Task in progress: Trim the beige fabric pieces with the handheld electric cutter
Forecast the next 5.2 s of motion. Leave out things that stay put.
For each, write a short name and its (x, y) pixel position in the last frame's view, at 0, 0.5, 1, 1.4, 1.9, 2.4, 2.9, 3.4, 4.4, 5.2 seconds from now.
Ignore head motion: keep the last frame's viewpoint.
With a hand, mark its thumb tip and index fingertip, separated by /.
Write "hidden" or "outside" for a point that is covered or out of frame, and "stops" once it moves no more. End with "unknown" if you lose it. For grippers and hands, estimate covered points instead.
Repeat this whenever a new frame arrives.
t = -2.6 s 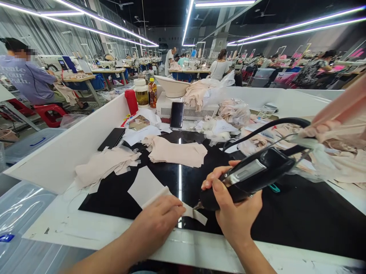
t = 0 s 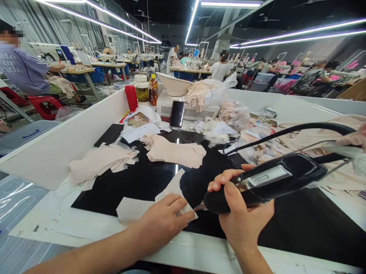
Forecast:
black handheld electric cutter: (263, 183) (252, 177) (241, 173) (253, 185) (257, 185) (248, 178) (240, 173) (246, 178) stops
beige fabric piece: (157, 207) (157, 208) (157, 209) (162, 220) (162, 222) (161, 223) (162, 223) (172, 240) (178, 239) (178, 239)
left hand: (186, 219)/(194, 214) (186, 218)/(193, 213) (188, 222)/(194, 215) (192, 228)/(190, 219) (185, 222)/(191, 216) (184, 223)/(190, 217) (185, 221)/(190, 217) (183, 212)/(188, 211) (172, 215)/(180, 207) (178, 229)/(185, 211)
right hand: (223, 177)/(242, 170) (215, 171)/(235, 166) (209, 169)/(228, 163) (214, 180)/(234, 172) (215, 181)/(235, 173) (211, 174)/(231, 167) (206, 168)/(226, 162) (208, 175)/(228, 167) (208, 177)/(229, 169) (207, 174)/(228, 166)

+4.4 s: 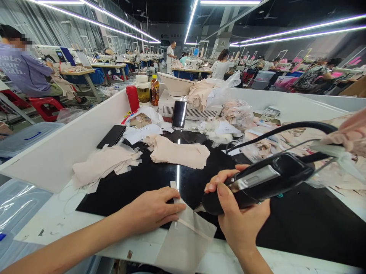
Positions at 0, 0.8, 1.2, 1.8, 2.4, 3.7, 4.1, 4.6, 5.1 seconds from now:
black handheld electric cutter: (257, 183) (254, 180) (243, 176) (229, 167) (223, 166) (224, 163) (247, 160) (318, 158) (318, 158)
beige fabric piece: (184, 242) (184, 242) (186, 241) (187, 241) (187, 240) (185, 236) (184, 215) (188, 213) (194, 211)
left hand: (178, 217)/(185, 208) (183, 232)/(190, 212) (184, 231)/(191, 212) (185, 233)/(191, 212) (183, 227)/(190, 211) (182, 227)/(189, 208) (170, 194)/(177, 195) (199, 210)/(201, 217) (171, 194)/(183, 196)
right hand: (215, 179)/(237, 170) (214, 176)/(236, 167) (208, 173)/(229, 166) (202, 166)/(223, 159) (197, 166)/(219, 159) (198, 161)/(218, 155) (226, 161)/(229, 153) (218, 183)/(203, 182) (195, 201)/(191, 200)

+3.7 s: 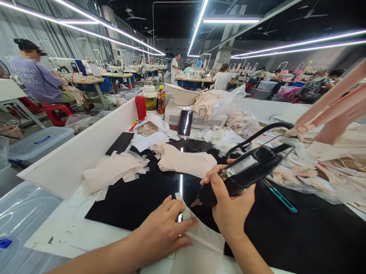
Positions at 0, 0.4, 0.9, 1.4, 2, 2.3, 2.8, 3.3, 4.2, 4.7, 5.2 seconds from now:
black handheld electric cutter: (240, 176) (262, 173) (337, 174) stops
beige fabric piece: (194, 251) (193, 228) (201, 231) (215, 235) (184, 201) (183, 173) (184, 163) (184, 163) (187, 162) stops
beige fabric piece: (113, 170) (113, 170) (113, 170) (113, 170) (113, 170) (113, 170) (113, 170) (113, 170) (111, 171) (170, 219) (176, 227)
left hand: (190, 240)/(198, 220) (176, 204)/(184, 205) (209, 223)/(212, 231) (183, 204)/(195, 207) (177, 170)/(178, 180) (172, 148)/(171, 159) (168, 148)/(166, 147) (163, 152)/(160, 151) (126, 160)/(127, 165) (170, 201)/(163, 208) (184, 214)/(175, 206)
right hand: (209, 171)/(229, 165) (237, 172)/(239, 164) (231, 195)/(212, 193) (208, 213)/(201, 212) (179, 178)/(178, 182) (186, 164)/(186, 166) (204, 155)/(201, 152) (198, 164)/(188, 165) (175, 193)/(174, 190) (180, 205)/(175, 209) (186, 218)/(183, 220)

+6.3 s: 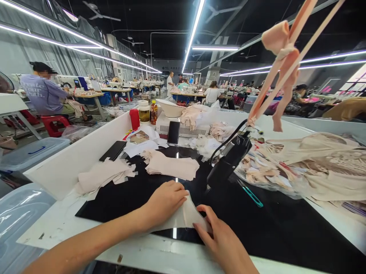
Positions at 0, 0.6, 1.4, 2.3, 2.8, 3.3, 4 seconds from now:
black handheld electric cutter: (230, 161) (248, 169) (229, 166) (224, 168) (222, 168) stops
beige fabric piece: (180, 215) (169, 220) (173, 234) (169, 232) stops
left hand: (185, 199)/(188, 199) (200, 229)/(199, 217) (204, 238)/(199, 216) (200, 238)/(197, 215) (201, 233)/(197, 214) stops
right hand: (197, 223)/(195, 215) (225, 195)/(235, 183) (207, 165)/(219, 161) (203, 168)/(214, 162) (202, 168)/(213, 162) (202, 167)/(212, 162) (200, 169)/(209, 162)

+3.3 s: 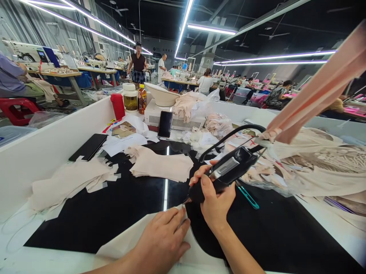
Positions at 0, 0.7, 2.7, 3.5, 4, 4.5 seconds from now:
black handheld electric cutter: (223, 174) (222, 175) hidden hidden (266, 197) (259, 202)
beige fabric piece: (157, 244) (158, 244) hidden hidden (145, 227) (145, 225)

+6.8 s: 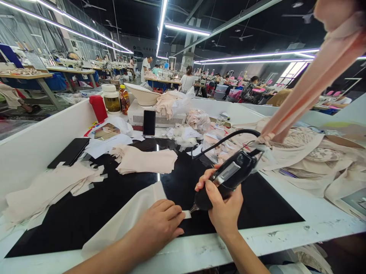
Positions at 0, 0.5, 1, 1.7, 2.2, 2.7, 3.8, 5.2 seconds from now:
black handheld electric cutter: (225, 179) (229, 184) (230, 183) (232, 184) (231, 184) (227, 180) (226, 180) (229, 187)
left hand: (186, 231)/(186, 217) (184, 229)/(185, 216) (178, 217)/(181, 218) (174, 218)/(177, 221) (176, 218)/(179, 219) stops
right hand: (205, 179)/(215, 169) (206, 183)/(217, 174) (207, 183)/(219, 173) (208, 183)/(220, 174) (207, 184)/(219, 174) (205, 178)/(217, 169) (203, 179)/(215, 170) (207, 185)/(218, 176)

